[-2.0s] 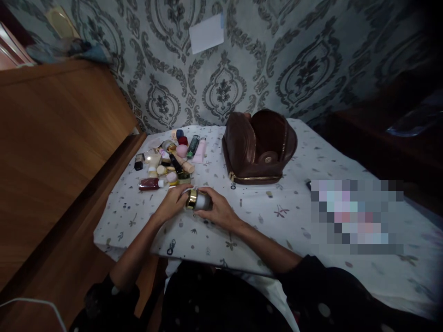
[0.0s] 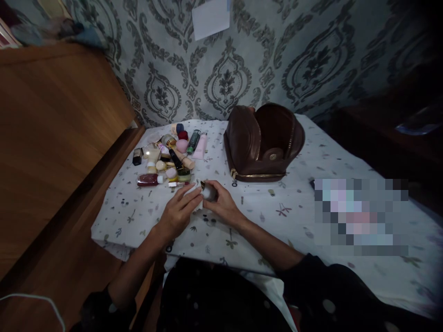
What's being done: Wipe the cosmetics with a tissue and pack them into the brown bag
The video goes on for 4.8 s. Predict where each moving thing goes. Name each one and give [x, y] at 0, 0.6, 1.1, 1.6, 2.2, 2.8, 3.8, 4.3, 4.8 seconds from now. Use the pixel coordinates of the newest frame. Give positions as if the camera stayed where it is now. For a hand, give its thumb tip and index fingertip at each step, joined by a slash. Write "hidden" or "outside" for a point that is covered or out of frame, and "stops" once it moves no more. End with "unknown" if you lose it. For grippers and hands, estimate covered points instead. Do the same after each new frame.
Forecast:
white tissue: [196, 194] [185, 190] [188, 196] [190, 197] [188, 192] [188, 188] [189, 190] [188, 196] [190, 199]
left hand: [189, 204]/[206, 198] [188, 188]/[192, 183] [190, 197]/[194, 189] [188, 198]/[194, 188] [182, 188]/[191, 182] [182, 185]/[189, 177] [191, 188]/[199, 182] [191, 189]/[195, 182] [197, 192]/[198, 183]
right hand: [199, 200]/[202, 184] [196, 202]/[202, 182] [200, 199]/[205, 181] [203, 201]/[202, 183] [196, 207]/[197, 181] [209, 188]/[207, 179] [205, 199]/[203, 184] [211, 193]/[206, 180] [208, 188]/[207, 172]

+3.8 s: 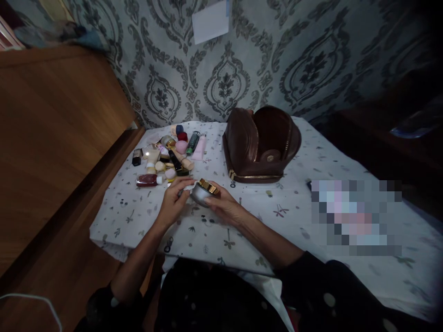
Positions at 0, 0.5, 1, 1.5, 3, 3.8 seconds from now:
frosted jar with gold lid: [205, 192] [204, 190] [204, 186] [203, 181] [201, 184] [217, 179]
white tissue: [188, 190] [187, 196] [189, 199] [191, 197] [186, 188] [192, 178]
right hand: [204, 199]/[201, 185] [209, 193]/[204, 181] [207, 188]/[206, 173] [212, 181]/[211, 175] [207, 187]/[207, 178] [230, 181]/[228, 162]

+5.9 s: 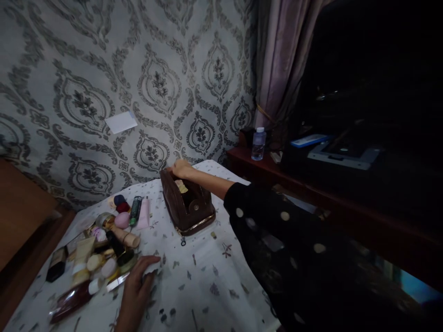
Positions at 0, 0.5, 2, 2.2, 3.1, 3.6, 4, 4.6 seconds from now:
frosted jar with gold lid: [105, 221] [105, 221] [105, 221] [106, 218] [132, 273] [141, 282] [148, 283] [134, 299]
white tissue: [154, 268] [151, 265] hidden hidden [117, 295] [118, 305] [134, 286] [118, 293]
left hand: [151, 271]/[158, 261] [150, 271]/[158, 259] [106, 220]/[93, 219] [113, 218]/[102, 216] [143, 292]/[125, 270] [110, 320]/[118, 291] [132, 286]/[141, 278] [126, 272]/[135, 274]
right hand: [169, 170]/[173, 168] [155, 191]/[173, 203] [135, 275]/[140, 281] [136, 273]/[140, 279] [132, 287]/[139, 272] [147, 296]/[143, 269] [146, 305]/[140, 274] [142, 316]/[139, 280]

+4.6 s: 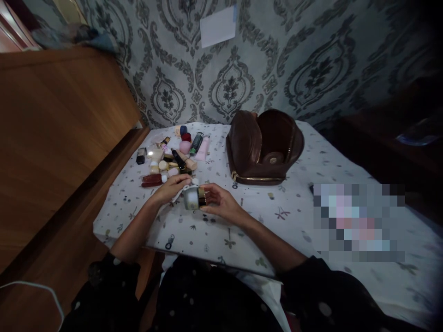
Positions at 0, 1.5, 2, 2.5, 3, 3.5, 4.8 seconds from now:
frosted jar with gold lid: [195, 198] [203, 185] [202, 187] [200, 189] [210, 182] [207, 186] [212, 196]
white tissue: [184, 189] [191, 200] [188, 198] [189, 193] [197, 191] [193, 197] [209, 192]
left hand: [194, 180]/[196, 185] [193, 177]/[203, 192] [194, 179]/[196, 194] [187, 178]/[193, 173] [192, 197]/[201, 183] [193, 190]/[195, 176] [200, 196]/[214, 191]
right hand: [200, 210]/[199, 190] [202, 197]/[208, 179] [207, 196]/[203, 183] [202, 200]/[204, 182] [218, 181]/[214, 181] [212, 189]/[212, 179] [200, 206]/[205, 191]

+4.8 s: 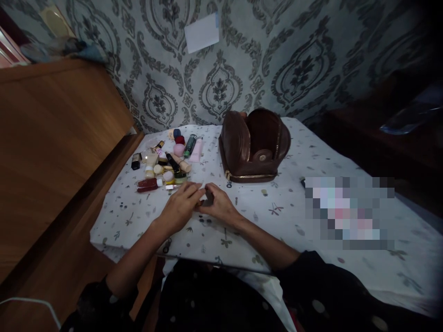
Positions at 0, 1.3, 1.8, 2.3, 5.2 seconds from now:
frosted jar with gold lid: [206, 196] [203, 198] [200, 193] [201, 193] [256, 141]
white tissue: [202, 193] [197, 194] [185, 207] [200, 198] [191, 195]
left hand: [193, 198]/[207, 192] [186, 199]/[200, 192] [187, 201]/[189, 197] [192, 207]/[200, 201] [192, 193]/[192, 190]
right hand: [194, 207]/[199, 193] [196, 208]/[196, 187] [194, 205]/[197, 185] [198, 201]/[200, 183] [251, 150]/[256, 150]

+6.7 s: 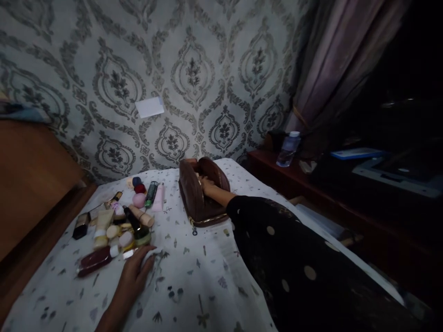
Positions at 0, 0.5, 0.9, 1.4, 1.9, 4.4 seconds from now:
white tissue: [152, 255] [153, 253] [144, 254] [76, 221] [80, 224] hidden
small black rectangular bottle: [82, 226] [82, 226] [82, 226] [82, 226] [84, 228] [86, 234]
left hand: [154, 255]/[157, 248] [153, 254]/[158, 250] [144, 252]/[150, 246] [73, 221]/[81, 215] [90, 227]/[80, 231] [98, 221]/[95, 210]

